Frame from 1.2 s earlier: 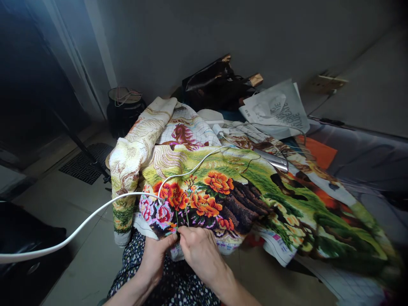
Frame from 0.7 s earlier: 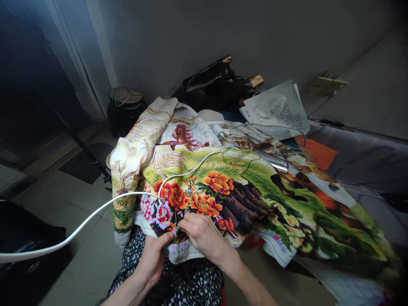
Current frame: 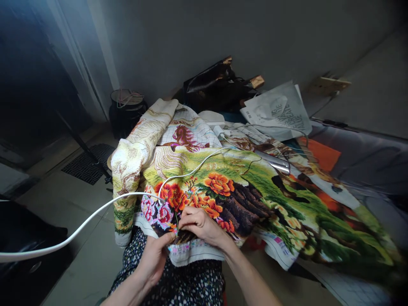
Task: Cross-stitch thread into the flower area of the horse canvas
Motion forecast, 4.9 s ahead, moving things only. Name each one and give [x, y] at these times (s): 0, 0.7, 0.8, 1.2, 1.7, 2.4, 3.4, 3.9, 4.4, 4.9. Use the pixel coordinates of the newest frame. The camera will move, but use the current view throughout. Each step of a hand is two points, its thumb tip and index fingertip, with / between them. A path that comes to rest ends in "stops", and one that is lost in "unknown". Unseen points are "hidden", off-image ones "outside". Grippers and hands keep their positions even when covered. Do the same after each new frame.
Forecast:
needle with green thread: [177, 229] [177, 229] [175, 229] [190, 243] [220, 268] [179, 236] [175, 239] [175, 238] [176, 237] [176, 229]
left hand: [174, 232]/[166, 210] [176, 232]/[171, 211] [175, 230]/[171, 212] [172, 228]/[167, 211] [171, 227]/[166, 210] [173, 227]/[163, 209] [174, 227]/[168, 218] [175, 228]/[169, 220] [175, 227]/[167, 213] [176, 227]/[165, 208]
right hand: [181, 226]/[178, 231] [185, 232]/[174, 225] [181, 236]/[174, 234] unknown

